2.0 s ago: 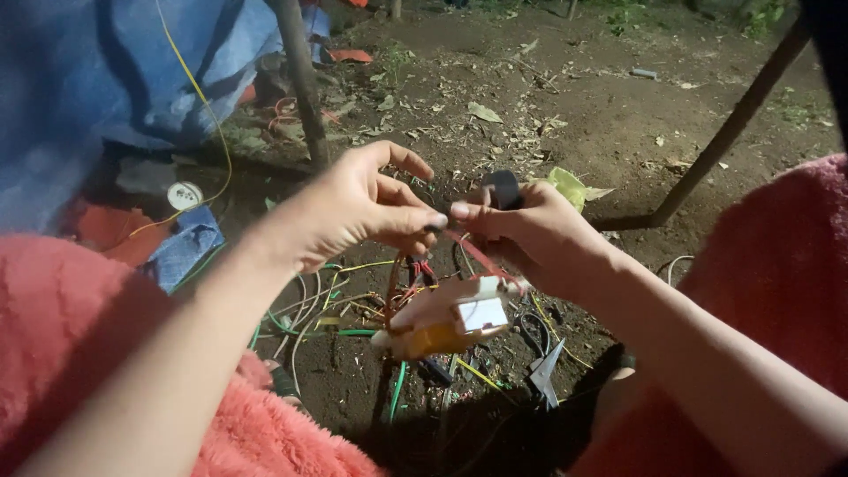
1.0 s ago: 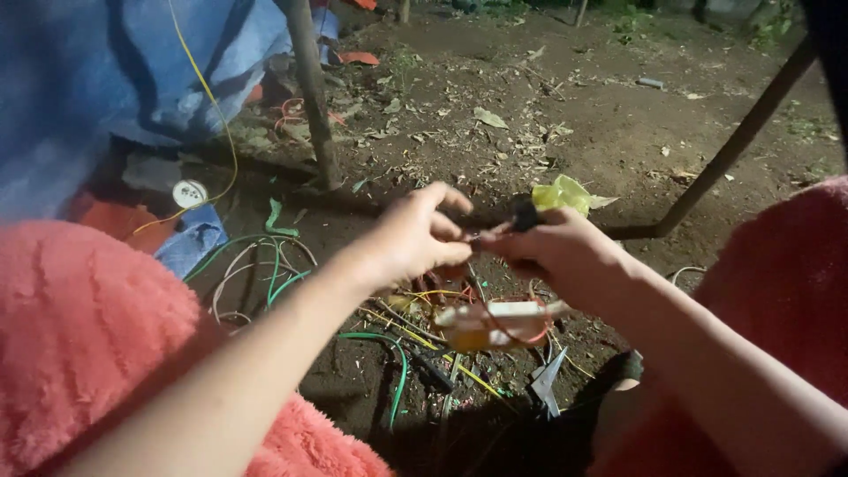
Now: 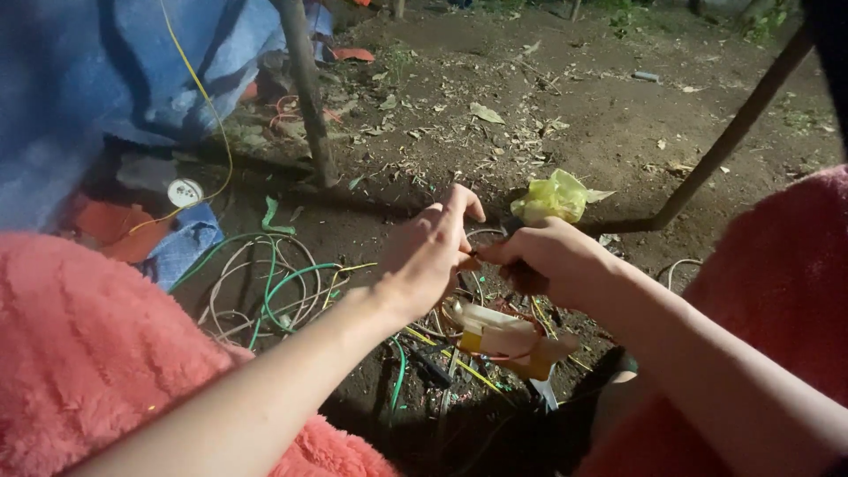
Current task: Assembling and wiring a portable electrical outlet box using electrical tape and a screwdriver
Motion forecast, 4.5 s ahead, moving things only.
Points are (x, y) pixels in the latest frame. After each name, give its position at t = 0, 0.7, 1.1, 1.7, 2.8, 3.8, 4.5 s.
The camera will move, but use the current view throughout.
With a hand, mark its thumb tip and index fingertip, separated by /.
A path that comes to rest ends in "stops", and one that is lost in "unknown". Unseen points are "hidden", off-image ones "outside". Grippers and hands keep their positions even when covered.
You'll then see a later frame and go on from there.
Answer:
white outlet board with yellow socket and wires: (506, 339) (485, 335) (469, 331) (483, 325) (461, 332) (457, 283) (429, 292)
black electrical tape roll: hidden (510, 212) (504, 205) (493, 211) (513, 216) (578, 263) (578, 263)
left hand: (490, 235)/(484, 223) (461, 266)/(476, 257) (465, 254)/(472, 245) (446, 258)/(456, 247) (447, 264)/(450, 269) (408, 162)/(419, 155) (325, 186)/(336, 179)
right hand: (494, 256)/(501, 256) (461, 243)/(482, 250) (462, 238)/(473, 238) (471, 236)/(486, 232) (475, 235)/(482, 233) (507, 267)/(453, 292) (487, 254)/(465, 287)

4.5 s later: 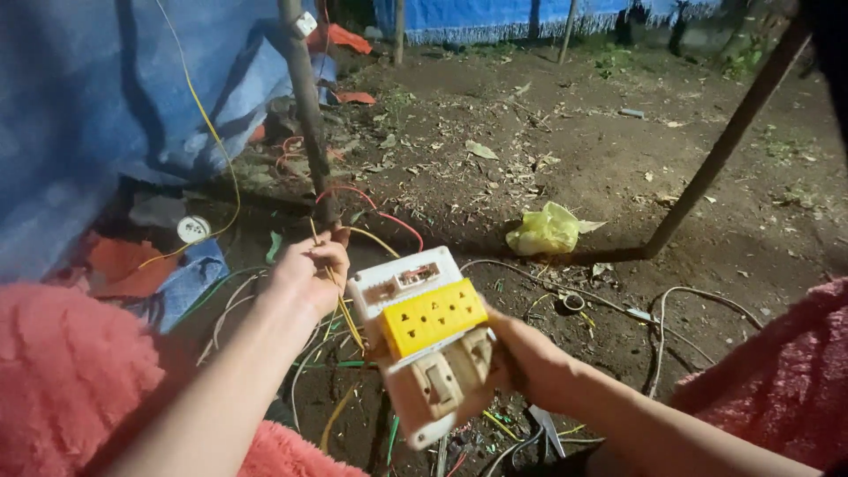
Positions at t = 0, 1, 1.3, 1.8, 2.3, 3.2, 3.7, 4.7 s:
white outlet board with yellow socket and wires: (427, 342) (468, 298) (467, 300) (467, 300) (466, 302) (500, 252) (570, 220) (548, 242)
left hand: (325, 238)/(335, 231) (301, 157)/(347, 177) (303, 159)/(351, 178) (327, 191)/(337, 200) (345, 204)/(343, 204) (442, 303)/(445, 308) (426, 222)/(431, 191) (427, 199)/(401, 159)
right hand: (482, 304)/(462, 337) (513, 257)/(492, 287) (514, 261)/(495, 291) (512, 257)/(492, 287) (513, 252)/(494, 283) (526, 266)/(511, 277) (548, 263)/(556, 268) (528, 284)/(526, 298)

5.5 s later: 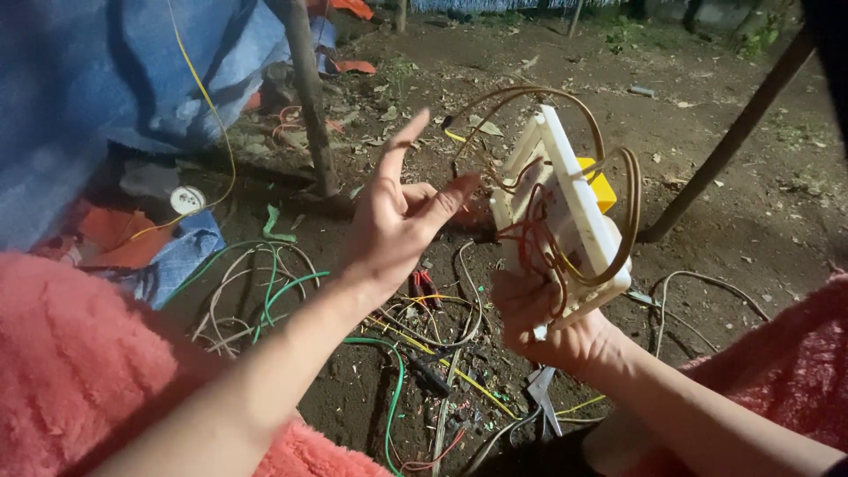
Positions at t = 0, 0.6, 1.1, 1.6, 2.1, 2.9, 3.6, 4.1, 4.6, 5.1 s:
white outlet board with yellow socket and wires: (567, 215) (587, 213) (613, 223) (596, 214) (583, 199) (603, 183) (578, 204) (469, 255) (466, 254) (464, 270)
left hand: (470, 188)/(425, 110) (478, 201)/(491, 219) (511, 320)/(514, 298) (524, 301)/(532, 310) (428, 210)/(443, 190) (471, 211)/(486, 220) (488, 235)/(507, 241) (427, 248)/(464, 266) (432, 213)/(469, 242) (442, 215)/(462, 252)
right hand: (539, 251)/(541, 271) (565, 218)/(566, 257) (576, 216)/(562, 236) (574, 221)/(548, 226) (578, 228)/(542, 225) (575, 235)/(557, 231) (553, 217)/(512, 224) (524, 230)/(493, 267) (517, 238)/(492, 270) (520, 258)/(495, 294)

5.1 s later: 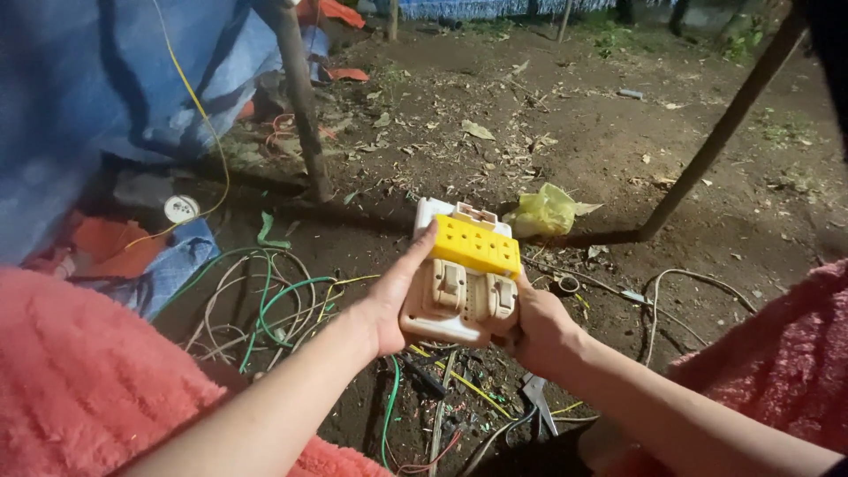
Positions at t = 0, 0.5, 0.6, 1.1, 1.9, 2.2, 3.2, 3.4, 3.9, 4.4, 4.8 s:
white outlet board with yellow socket and wires: (464, 272) (439, 268) (400, 267) (336, 296) (336, 300) (324, 255) (368, 144) (383, 147) (387, 149) (385, 148) (402, 156)
black-handled screwdriver: (425, 379) (425, 379) (425, 379) (425, 379) hidden hidden (476, 263) (470, 247) (486, 250) (485, 219) (477, 232)
left hand: (440, 218)/(461, 254) (433, 242)/(430, 266) (398, 244)/(397, 268) (326, 266)/(338, 292) (324, 280)/(324, 304) (327, 245)/(324, 255) (384, 170)/(372, 150) (389, 174)/(385, 149) (403, 167)/(395, 143) (403, 165)/(412, 144) (411, 180)/(407, 146)
right hand: (519, 258)/(495, 294) (519, 238)/(481, 262) (538, 273)/(517, 294) (520, 399)/(519, 415) (457, 396)/(470, 385) (410, 381)/(416, 393) (469, 296)/(460, 285) (467, 279)/(453, 278) (511, 235)/(481, 248) (484, 248)/(479, 232) (483, 255)/(474, 232)

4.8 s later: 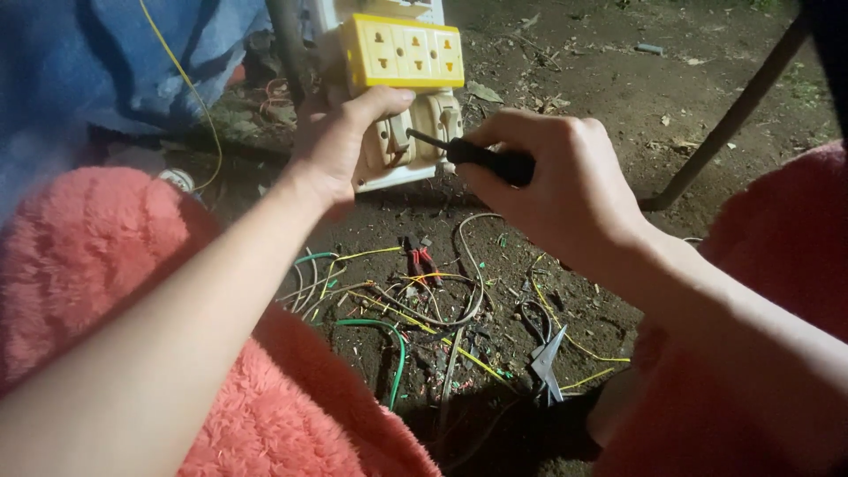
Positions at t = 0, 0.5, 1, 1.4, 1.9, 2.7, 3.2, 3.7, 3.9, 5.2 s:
white outlet board with yellow socket and wires: (395, 80) (397, 111) (403, 105) (410, 141) (387, 116) (394, 126) (415, 153) (422, 159) (423, 161) (379, 125)
black-handled screwdriver: (472, 155) (465, 172) (466, 171) (455, 206) (444, 196) (433, 205) (439, 221) (446, 233) (457, 240) (433, 200)
left hand: (404, 102)/(400, 73) (410, 135)/(399, 98) (412, 140)/(396, 113) (411, 170)/(403, 154) (402, 140)/(389, 113) (406, 152)/(386, 109) (420, 181)/(409, 149) (423, 191)/(417, 159) (423, 190)/(413, 152) (391, 139)/(375, 120)
right hand: (477, 173)/(467, 150) (480, 172)/(460, 156) (478, 188)/(457, 168) (461, 213)/(465, 201) (448, 217)/(469, 227) (443, 231)/(428, 194) (446, 231)/(442, 208) (451, 257)/(439, 252) (438, 249)/(428, 257) (431, 213)/(431, 247)

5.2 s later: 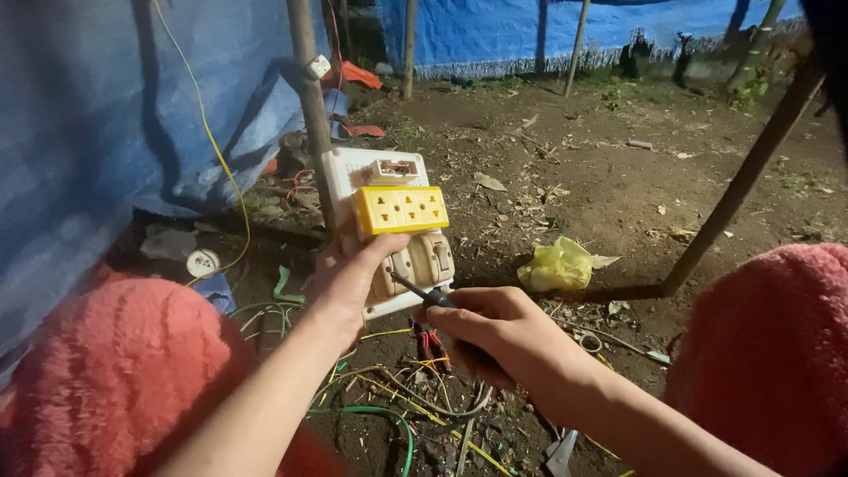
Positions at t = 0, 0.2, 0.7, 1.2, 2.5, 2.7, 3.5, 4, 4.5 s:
white outlet board with yellow socket and wires: (392, 228) (396, 229) (406, 233) (410, 247) (405, 248) (396, 222) (382, 217) (428, 251) (424, 256)
black-handled screwdriver: (439, 302) (439, 302) (445, 311) (441, 312) (443, 308) (442, 290) (458, 276) (475, 280) (475, 274)
left hand: (403, 243)/(389, 220) (409, 246)/(390, 218) (416, 259)/(400, 222) (414, 272)/(397, 257) (414, 265)/(405, 254) (404, 241)/(392, 213) (389, 226)/(381, 217) (444, 266)/(441, 257) (424, 241)/(451, 267)
right hand: (436, 314)/(436, 345) (433, 314)/(435, 348) (445, 340)/(448, 315) (449, 322)/(445, 302) (442, 330)/(442, 346) (442, 313)/(431, 312) (460, 293)/(452, 276) (441, 312)/(474, 283) (443, 315)/(452, 292)

